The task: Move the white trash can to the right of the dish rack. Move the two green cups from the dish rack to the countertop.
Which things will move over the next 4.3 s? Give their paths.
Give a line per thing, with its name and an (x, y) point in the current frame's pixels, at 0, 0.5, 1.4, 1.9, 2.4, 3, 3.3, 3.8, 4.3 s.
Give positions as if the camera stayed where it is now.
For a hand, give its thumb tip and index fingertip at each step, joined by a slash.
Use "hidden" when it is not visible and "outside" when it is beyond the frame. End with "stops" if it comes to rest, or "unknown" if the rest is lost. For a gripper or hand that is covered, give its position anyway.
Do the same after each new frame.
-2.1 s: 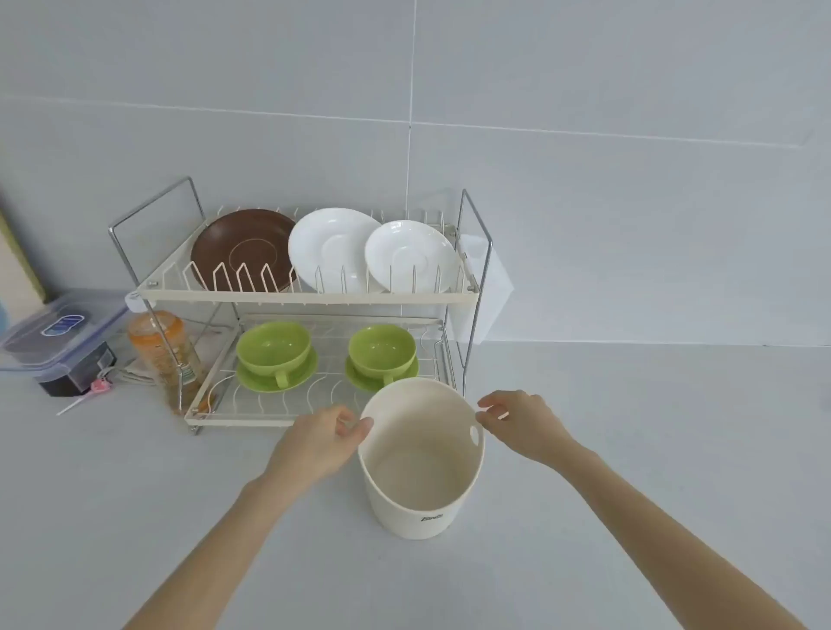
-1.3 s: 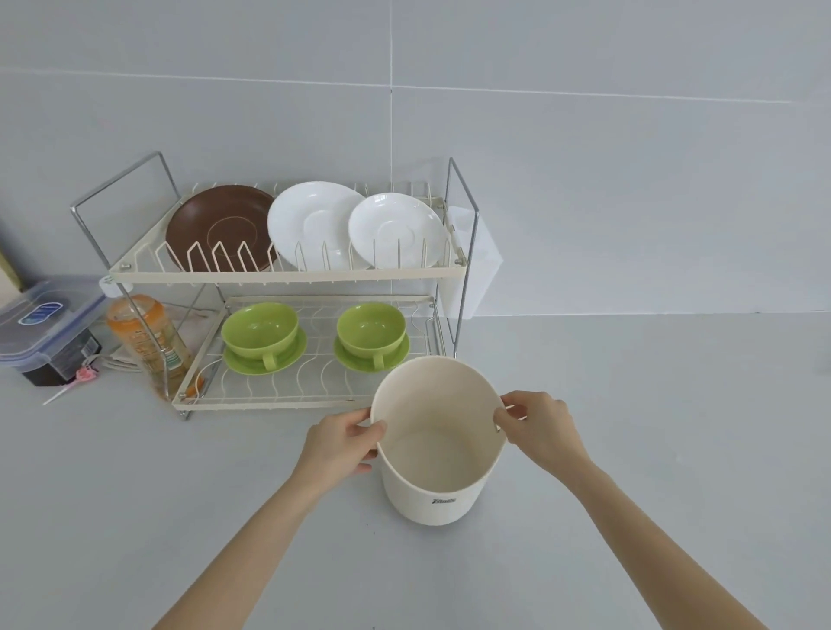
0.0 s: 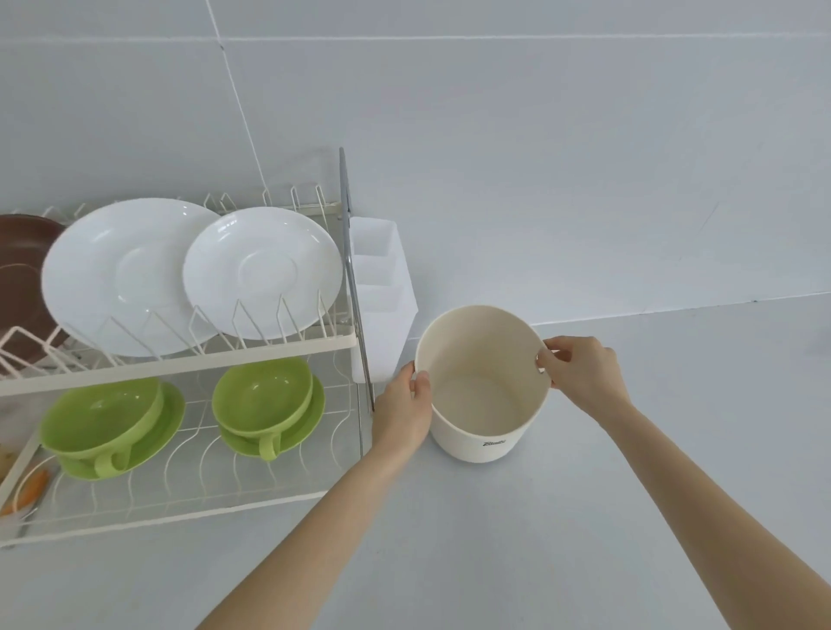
green cup: (264, 399) (264, 399) (264, 399) (264, 399) (264, 399) (266, 403) (248, 434) (232, 554) (266, 588)
green saucer: (273, 426) (273, 426) (273, 426) (273, 426) (273, 426) (267, 439) (252, 475) (240, 595) (275, 624)
left hand: (418, 372)/(432, 375) (433, 391)/(436, 367) (244, 524)/(232, 439) (133, 497)/(137, 440) (208, 411)/(210, 402) (218, 411)/(213, 401) (193, 458)/(206, 460) (166, 584)/(189, 567) (208, 615)/(229, 593)
right hand: (543, 349)/(525, 354) (532, 373)/(526, 365) (356, 508)/(368, 442) (269, 491)/(289, 438) (302, 402)/(326, 397) (302, 408)/(327, 399) (293, 445)/(315, 441) (291, 578)/(288, 575) (316, 607)/(324, 607)

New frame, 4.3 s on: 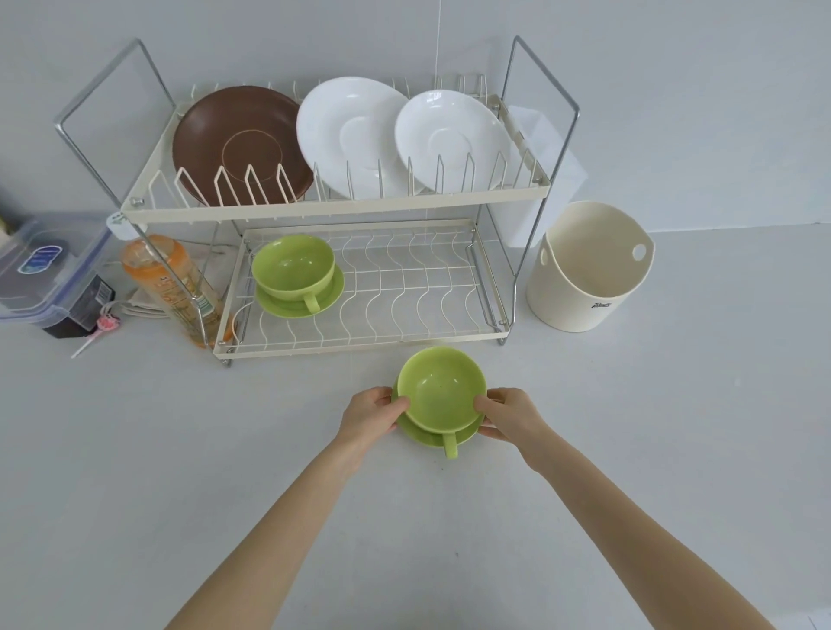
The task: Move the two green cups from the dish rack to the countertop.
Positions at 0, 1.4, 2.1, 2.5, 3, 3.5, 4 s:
green cup: (293, 268) (293, 268) (302, 278) (306, 281) (315, 327) (325, 397) (330, 409)
green saucer: (300, 292) (300, 292) (299, 299) (297, 300) (296, 352) (305, 429) (308, 438)
left hand: (405, 402)/(409, 395) (275, 304)/(257, 277) (273, 274)/(260, 273) (273, 279)/(268, 276) (267, 334)/(266, 320) (274, 414)/(268, 393) (286, 427)/(289, 419)
right hand: (477, 405)/(474, 413) (369, 308)/(378, 287) (320, 270)/(335, 277) (324, 281)/(334, 290) (332, 340)/(338, 353) (337, 413)/(344, 413) (344, 420)/(356, 429)

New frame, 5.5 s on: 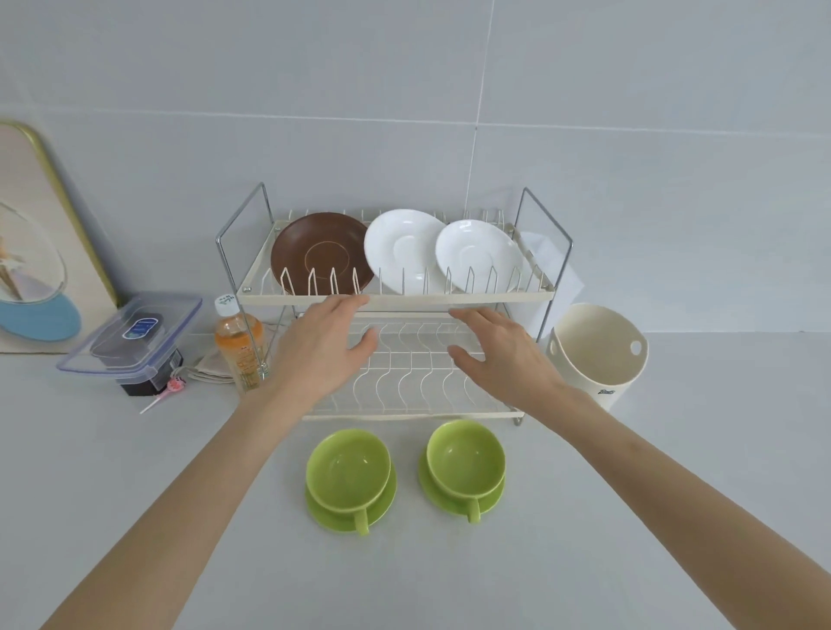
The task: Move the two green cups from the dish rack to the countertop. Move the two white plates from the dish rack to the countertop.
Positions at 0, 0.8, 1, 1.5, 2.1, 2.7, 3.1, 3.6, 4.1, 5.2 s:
large white plate: (405, 251) (405, 251) (405, 251) (408, 253) (393, 229) (400, 242) (443, 350) (503, 499) (542, 593) (517, 589)
small white plate: (478, 257) (478, 257) (478, 257) (479, 265) (451, 234) (487, 230) (538, 338) (588, 460) (617, 531) (615, 549)
left hand: (376, 317)/(369, 281) (375, 226)/(365, 202) (377, 231)/(360, 219) (376, 243)/(374, 246) (360, 223)/(357, 224) (356, 242)/(358, 243) (390, 337)/(393, 335) (448, 484)/(451, 478) (481, 568)/(484, 567) (442, 579)/(460, 568)
right hand: (449, 337)/(447, 298) (462, 231)/(459, 208) (470, 227)/(471, 203) (479, 228)/(477, 224) (479, 196)/(471, 195) (535, 214)/(528, 206) (588, 321)/(578, 309) (638, 446)/(624, 433) (664, 519)/(649, 506) (650, 548)/(651, 520)

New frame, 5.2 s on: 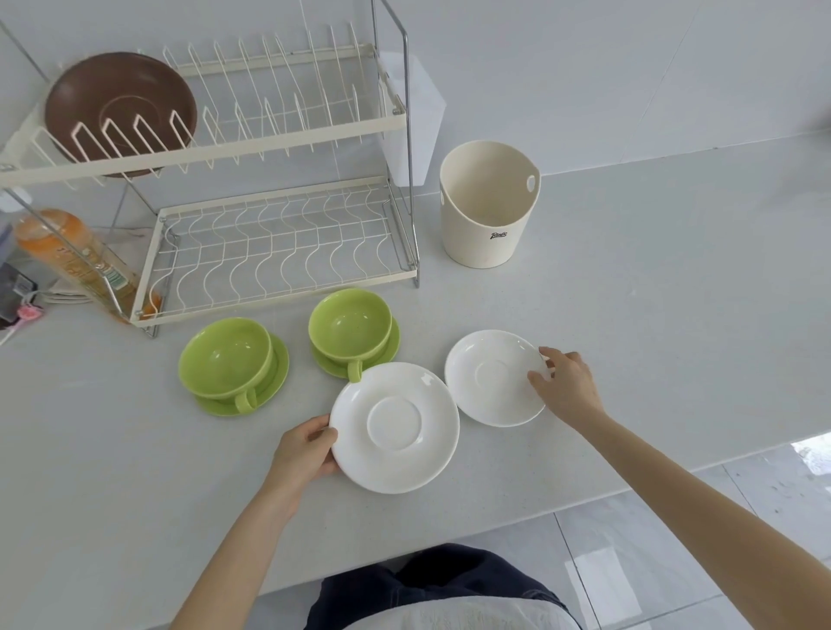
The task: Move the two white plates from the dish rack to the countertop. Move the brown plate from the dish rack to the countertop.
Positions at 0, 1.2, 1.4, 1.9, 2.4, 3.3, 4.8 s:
brown plate: (121, 113) (121, 113) (121, 113) (121, 113) (121, 113) (99, 97) (251, 487)
left hand: (332, 435)/(350, 422) (151, 172)/(147, 133) (83, 91)/(79, 50) (50, 68)/(42, 41) (72, 97)/(65, 104) outside/(1, 34) (181, 490)/(196, 462)
right hand: (532, 371)/(538, 347) (286, 188)/(275, 126) (250, 119)/(234, 52) (173, 61)/(177, 32) (190, 103)/(195, 110) (195, 68)/(178, 68) (323, 438)/(308, 449)

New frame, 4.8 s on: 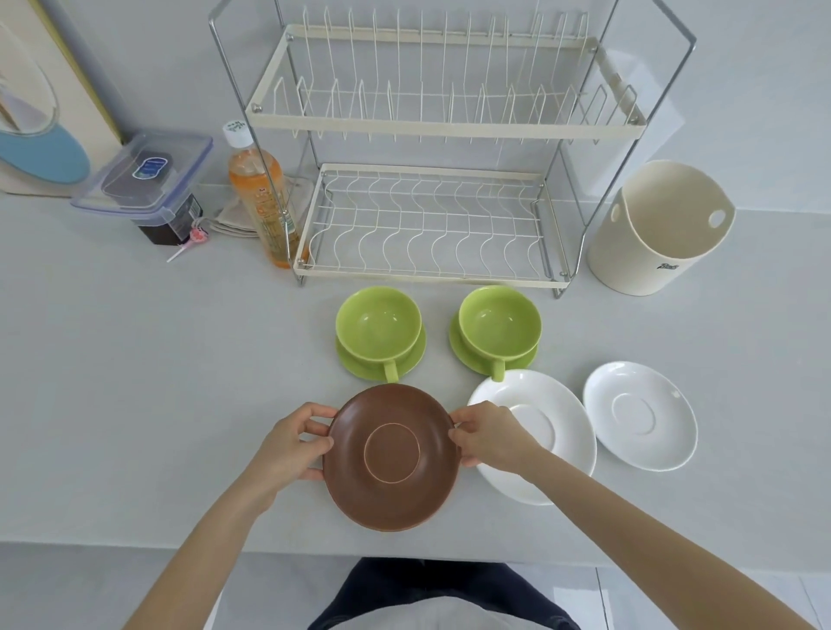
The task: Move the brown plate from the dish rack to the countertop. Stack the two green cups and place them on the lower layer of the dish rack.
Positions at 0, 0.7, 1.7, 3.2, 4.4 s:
green cup: (499, 325) (499, 325) (498, 324) (653, 320) (668, 313)
green cup: (379, 325) (379, 325) (378, 325) (574, 319) (578, 321)
left hand: (328, 440)/(344, 418) (339, 410)/(338, 386) (397, 360)/(407, 374) (561, 349)/(572, 366) (577, 363)/(585, 371)
right hand: (466, 430)/(442, 434) (461, 415)/(441, 412) (496, 365)/(486, 376) (664, 361)/(662, 365) (664, 350)/(661, 360)

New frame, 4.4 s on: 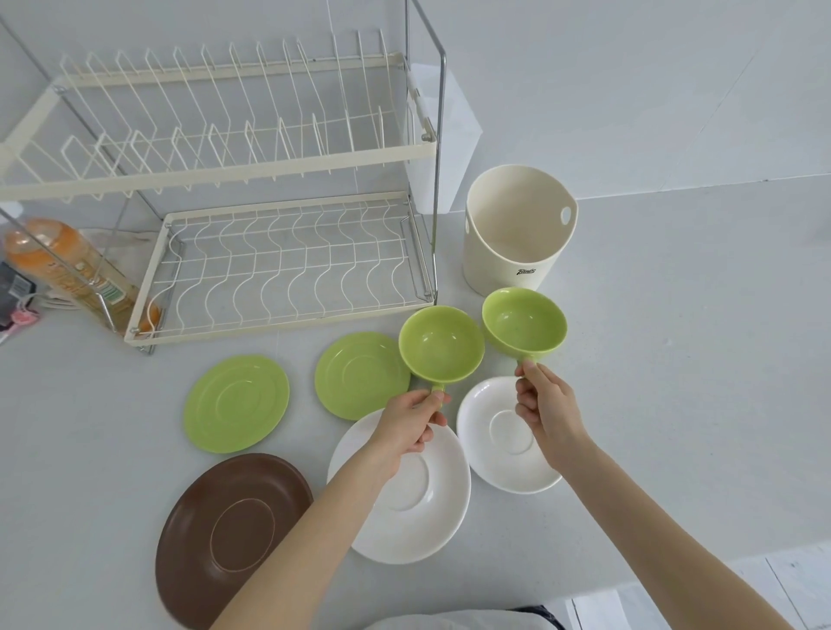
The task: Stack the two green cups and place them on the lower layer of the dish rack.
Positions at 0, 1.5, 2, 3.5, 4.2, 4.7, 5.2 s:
green cup: (523, 322) (441, 340) (441, 340) (235, 275) (207, 244) (205, 243) (199, 239)
green cup: (441, 344) (438, 375) (439, 374) (243, 318) (216, 277) (212, 275) (200, 269)
left hand: (441, 391)/(452, 398) (398, 361)/(401, 362) (411, 341)/(416, 343) (188, 280)/(204, 271) (160, 240)/(175, 243) (156, 238)/(172, 244) (154, 258)/(167, 261)
right hand: (523, 362)/(515, 376) (490, 343)/(485, 350) (477, 338)/(461, 337) (274, 270)/(276, 267) (235, 232)/(241, 238) (225, 228)/(244, 237) (233, 250)/(259, 248)

